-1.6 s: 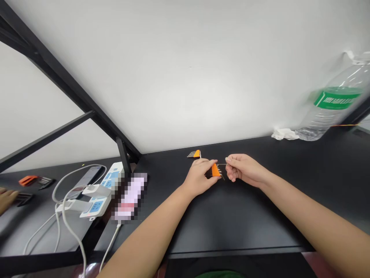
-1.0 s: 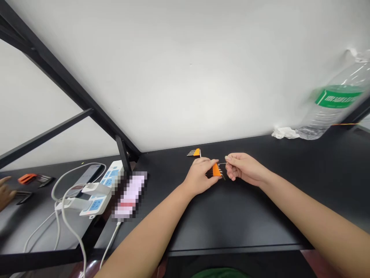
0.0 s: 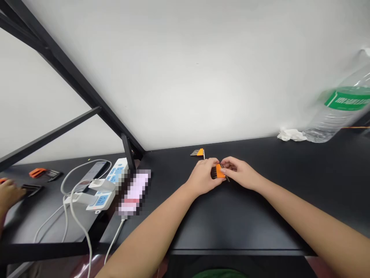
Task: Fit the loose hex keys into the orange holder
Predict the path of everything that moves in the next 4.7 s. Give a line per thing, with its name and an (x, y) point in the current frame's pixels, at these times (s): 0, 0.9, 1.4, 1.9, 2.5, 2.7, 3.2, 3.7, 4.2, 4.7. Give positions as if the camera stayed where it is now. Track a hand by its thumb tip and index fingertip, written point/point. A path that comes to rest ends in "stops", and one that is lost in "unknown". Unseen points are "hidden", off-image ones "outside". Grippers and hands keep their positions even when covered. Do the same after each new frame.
orange hex key holder with keys: (220, 171) (226, 160) (228, 149) stops
orange hex key holder: (200, 152) (202, 155) (206, 162) (213, 166) (214, 166) (216, 167) (210, 163) (214, 166) (219, 167) (210, 162)
largest silver hex key: hidden hidden hidden (222, 169) (225, 173) (227, 174) (231, 176) stops
large silver hex key: hidden hidden hidden hidden hidden hidden (233, 163) (228, 172) (229, 172) (231, 173)
left hand: (225, 179)/(221, 164) (200, 161)/(203, 153) (209, 168)/(207, 158) (215, 173)/(214, 161) (217, 173)/(214, 160) (220, 173)/(216, 162) (212, 169)/(211, 158) (216, 173)/(215, 159) (222, 175)/(221, 163) (213, 168)/(211, 157)
right hand: (222, 170)/(221, 167) (227, 164)/(222, 158) (228, 162)/(225, 156) (226, 172)/(223, 168) (227, 170)/(226, 169) (225, 170)/(223, 170) (243, 164)/(238, 163) (236, 173)/(232, 174) (226, 171)/(226, 169) (236, 167)/(239, 168)

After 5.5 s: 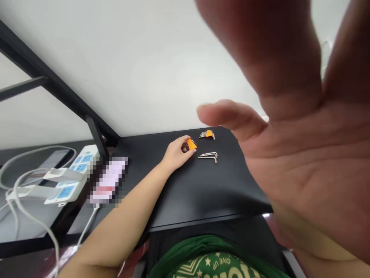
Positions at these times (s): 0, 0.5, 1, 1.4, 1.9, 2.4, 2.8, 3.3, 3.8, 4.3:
orange hex key holder: (191, 144) (187, 147) (190, 147) (194, 151) (187, 146) (190, 147) (192, 150) (196, 152) (192, 149) (190, 149)
medium-small silver hex key: hidden hidden hidden hidden (209, 148) (204, 154) (204, 154) (204, 154) (204, 154) hidden
small silver hex key: hidden hidden hidden hidden hidden hidden hidden hidden (200, 144) (204, 153)
left hand: (192, 151)/(189, 140) (191, 152)/(188, 141) (193, 153)/(190, 141) (194, 157)/(196, 145) (188, 152)/(188, 141) (191, 154)/(191, 142) (193, 156)/(193, 143) (198, 158)/(198, 146) (193, 155)/(194, 143) (192, 154)/(192, 142)

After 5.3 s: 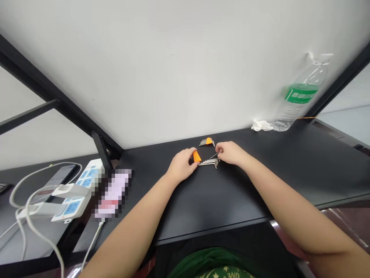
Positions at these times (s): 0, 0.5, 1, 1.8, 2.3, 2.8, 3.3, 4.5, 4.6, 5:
largest silver hex key: (208, 164) (208, 164) (208, 164) (208, 164) (208, 164) (208, 164) (208, 161) (204, 158) (204, 158) hidden
right hand: (221, 155)/(217, 154) (214, 164)/(216, 161) (207, 154)/(206, 156) (220, 154)/(219, 153) (215, 161)/(213, 159) (215, 160)/(214, 161) (216, 162)/(215, 162) (208, 157)/(204, 159) (207, 158)/(205, 159) (203, 160)/(202, 161)

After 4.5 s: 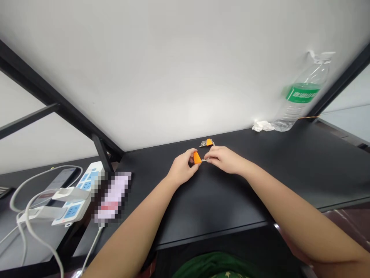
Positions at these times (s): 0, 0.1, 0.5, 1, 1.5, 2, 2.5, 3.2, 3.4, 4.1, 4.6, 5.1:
right hand: (209, 159)/(205, 161) (207, 160)/(205, 162) (204, 163)/(203, 164) (203, 163)/(206, 166) (215, 162)/(214, 163) (213, 161)/(210, 163) (210, 158)/(206, 162) (215, 161)/(215, 163) (216, 159)/(215, 162) (212, 159)/(211, 161) (208, 160)/(207, 164) (218, 159)/(218, 161)

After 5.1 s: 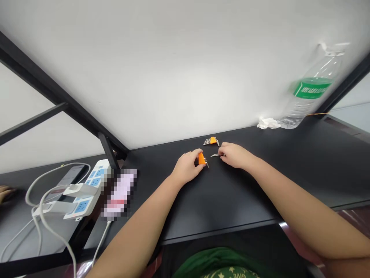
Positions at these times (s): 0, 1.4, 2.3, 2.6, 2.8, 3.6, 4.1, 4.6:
small silver hex key: hidden hidden hidden (218, 156) (217, 155) (215, 159) (209, 156) (208, 155)
right hand: (222, 156)/(222, 158) (216, 155)/(211, 158) (212, 158)/(207, 160) (224, 154)/(223, 155) (226, 155)/(225, 158) (225, 160)/(224, 160) (216, 153)/(214, 157) (214, 154)/(208, 156)

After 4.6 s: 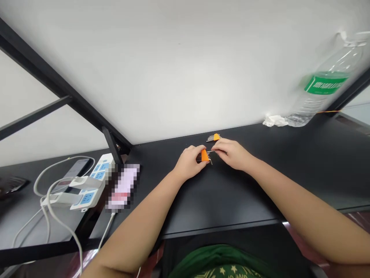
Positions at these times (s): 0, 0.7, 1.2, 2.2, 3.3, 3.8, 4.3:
thin silver hex key: hidden hidden (221, 152) (212, 153) hidden hidden hidden
thinnest silver hex key: hidden hidden hidden hidden hidden (221, 149) (212, 152)
right hand: (217, 151)/(211, 153) (214, 152)/(215, 154) (226, 152)/(225, 155) (219, 153)/(218, 156) (216, 153)/(211, 156) (227, 151)/(227, 151) (223, 156)/(222, 158)

